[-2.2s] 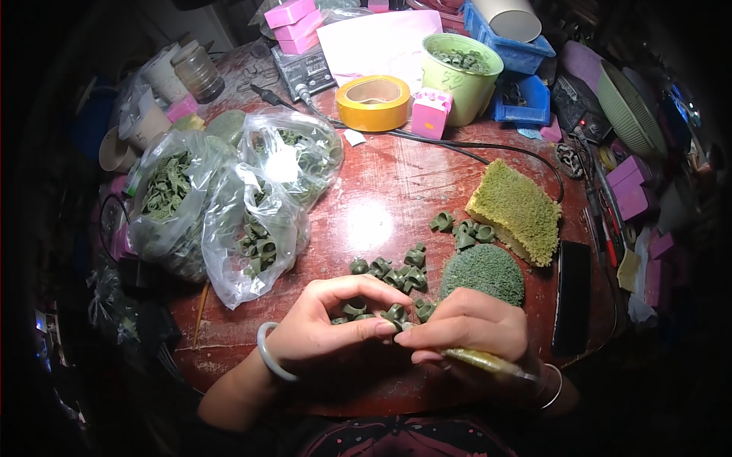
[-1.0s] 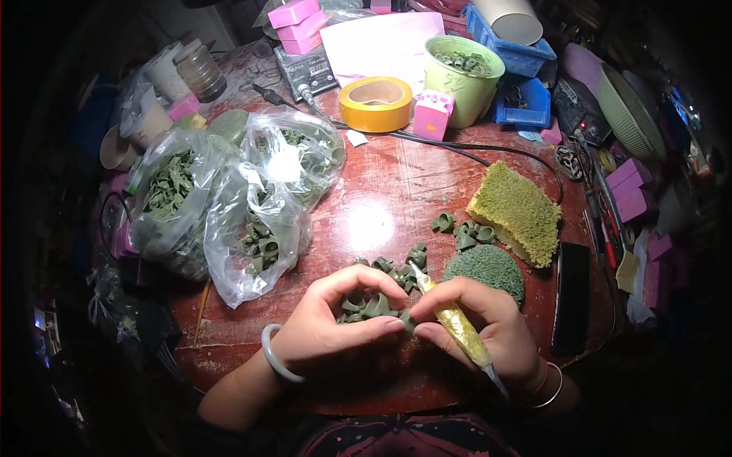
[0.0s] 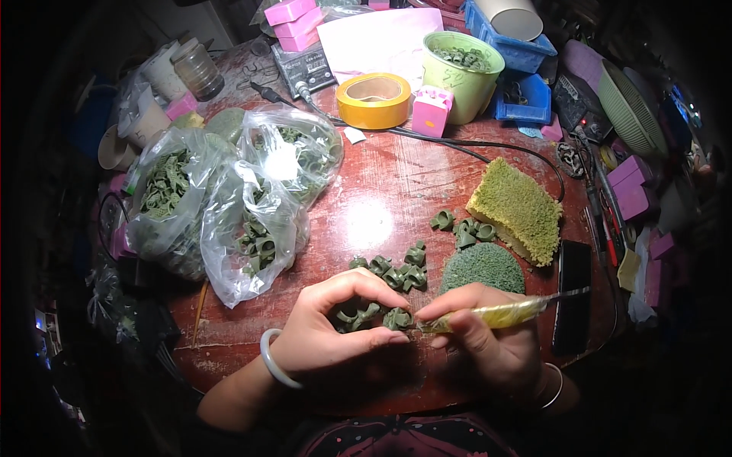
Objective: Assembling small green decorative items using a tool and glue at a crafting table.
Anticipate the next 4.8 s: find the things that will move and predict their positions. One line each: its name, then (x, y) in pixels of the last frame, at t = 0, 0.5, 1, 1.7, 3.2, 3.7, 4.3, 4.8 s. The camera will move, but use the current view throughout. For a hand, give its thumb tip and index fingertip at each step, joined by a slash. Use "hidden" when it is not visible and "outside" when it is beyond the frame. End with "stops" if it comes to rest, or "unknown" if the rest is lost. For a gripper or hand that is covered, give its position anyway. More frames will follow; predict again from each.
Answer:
yellow-handled carving tool: (499, 314) (504, 291) (500, 314) (490, 338) (497, 341) (492, 354) (492, 350) (502, 337)
bunch of small green rings: (364, 316) (362, 302) (362, 298) (368, 311) (360, 304) (365, 298) (371, 310) (367, 306)
left hand: (395, 338)/(400, 306) (390, 321)/(392, 289) (375, 304)/(384, 274) (388, 324)/(401, 301) (392, 324)/(396, 293) (384, 308)/(392, 285) (391, 327)/(400, 302) (386, 325)/(396, 294)
right hand: (444, 324)/(432, 311) (501, 271)/(457, 286) (459, 319)/(443, 303) (430, 354)/(427, 318) (430, 334)/(437, 315) (425, 341)/(430, 320) (418, 349)/(425, 324) (436, 340)/(439, 314)

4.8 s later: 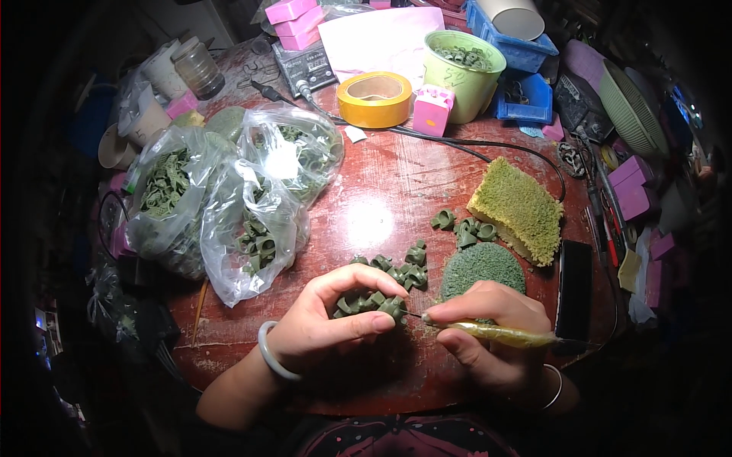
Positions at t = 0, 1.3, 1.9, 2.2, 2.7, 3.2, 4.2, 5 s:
yellow-handled carving tool: (501, 335) (484, 338) (521, 319) (455, 347) (453, 346) (443, 356) (453, 352) (485, 354)
bunch of small green rings: (366, 304) (365, 307) (364, 302) (368, 319) (371, 328) (369, 321) (369, 321) (357, 289)
left hand: (386, 323)/(396, 293) (381, 325)/(393, 297) (383, 317)/(396, 288) (398, 345)/(407, 309) (397, 358)/(410, 324) (396, 350)/(403, 315) (395, 345)/(400, 312) (366, 300)/(377, 273)
right hand: (435, 338)/(437, 312) (423, 341)/(427, 314) (455, 317)/(452, 292) (417, 348)/(407, 326) (426, 345)/(422, 324) (416, 352)/(414, 335) (418, 349)/(419, 334) (475, 383)/(433, 317)

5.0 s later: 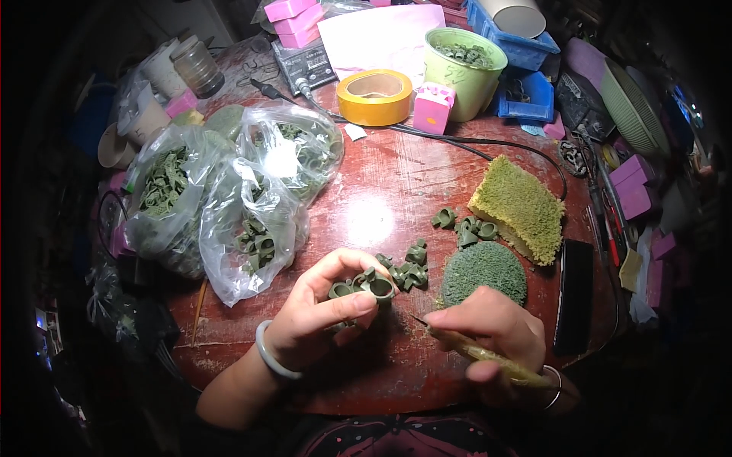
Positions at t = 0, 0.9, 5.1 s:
yellow-handled carving tool: (486, 356) (472, 367) (459, 374)
right hand: (476, 386)/(434, 318) (409, 366)/(418, 325) (404, 363)/(405, 338)

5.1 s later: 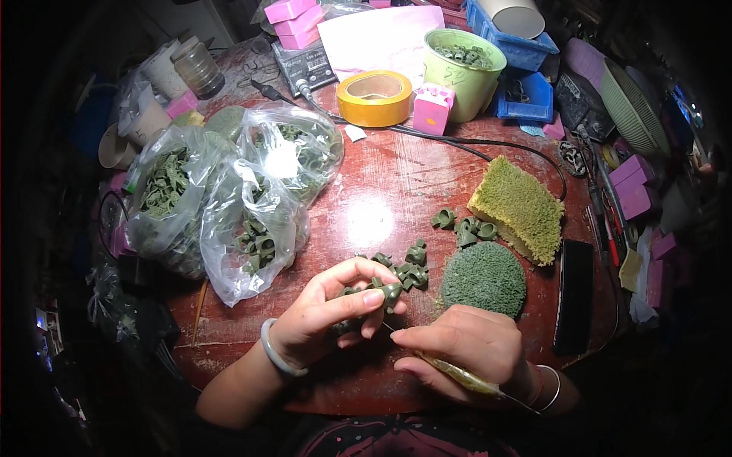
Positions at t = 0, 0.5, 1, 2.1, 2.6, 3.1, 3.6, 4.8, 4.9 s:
yellow-handled carving tool: (457, 374) (458, 374) (458, 376) (471, 340) (474, 343) (476, 344) (473, 350) (448, 355) (448, 355)
bunch of small green rings: hidden (366, 293) (367, 290) (369, 302) (367, 298) (369, 301) (370, 302) (367, 316) (367, 316)
right hand: (403, 363)/(404, 338) (403, 361)/(404, 337) (402, 363)/(405, 338) (421, 337)/(425, 309) (422, 335)/(429, 306) (425, 336)/(433, 307) (422, 341)/(429, 309) (418, 348)/(413, 324) (416, 349)/(413, 326)

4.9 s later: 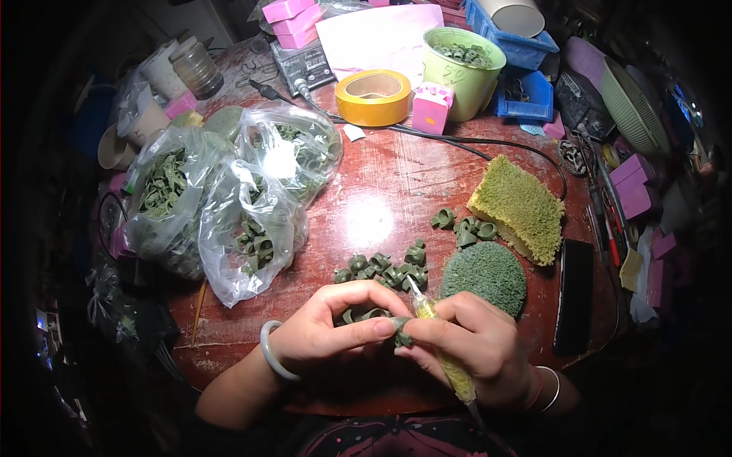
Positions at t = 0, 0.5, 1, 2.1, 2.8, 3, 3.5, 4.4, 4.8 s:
yellow-handled carving tool: (447, 356) (441, 353) (450, 361) (493, 354) (452, 354) (450, 353) (454, 346) (465, 357) (470, 380)
left hand: (388, 326)/(399, 318) (387, 323)/(403, 316) (378, 323)/(390, 298) (380, 324)/(389, 293) (385, 352)/(394, 318) (386, 352)/(395, 319) (393, 351)/(406, 311) (393, 327)/(400, 298) (389, 325)/(401, 294)
right hand: (415, 350)/(412, 327) (408, 357)/(411, 337) (406, 371)/(404, 328) (469, 357)/(427, 318) (410, 352)/(415, 330) (410, 354)/(415, 331) (423, 338)/(429, 323) (409, 363)/(418, 306) (407, 396)/(406, 328)

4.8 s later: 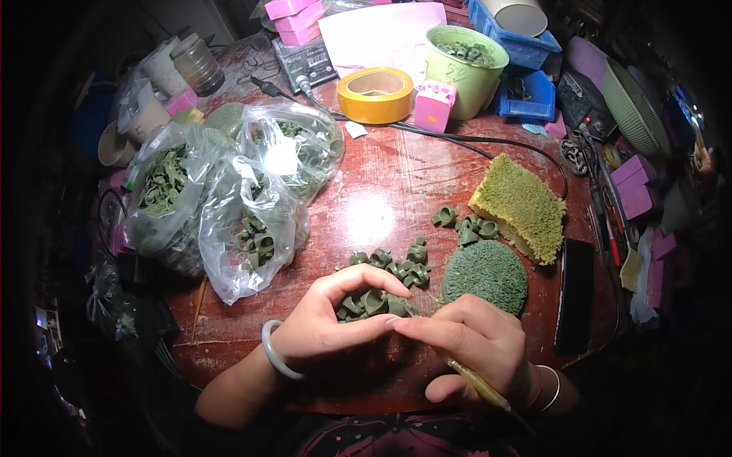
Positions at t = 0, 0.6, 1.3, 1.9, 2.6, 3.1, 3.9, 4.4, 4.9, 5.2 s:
yellow-handled carving tool: (471, 378) (453, 349) (414, 341) (414, 341) (416, 339) (422, 339) (422, 348) (436, 348) (434, 355) (429, 357)
bunch of small green rings: (368, 304) (358, 286) (354, 296) (349, 297) (350, 294) (351, 293) (351, 294) (362, 310) stops
small green ring: hidden hidden hidden hidden (392, 310) (402, 309) (405, 320) (407, 328) (401, 338) (397, 334)
left hand: (390, 323)/(402, 292) (367, 298)/(381, 277) (371, 302)/(383, 288) (364, 308)/(375, 289) (366, 306)/(377, 289) (367, 305)/(380, 288) (370, 305)/(383, 288) (395, 336)/(398, 311) (393, 334)/(396, 311) (394, 334)/(400, 315)
right hand: (409, 395)/(407, 325) (412, 348)/(414, 307) (414, 359)/(406, 339) (412, 357)/(391, 337) (414, 345)/(389, 320) (419, 341)/(411, 325) (417, 346)/(405, 322) (416, 343)/(416, 313) (414, 346)/(410, 323) (414, 350)/(407, 329)

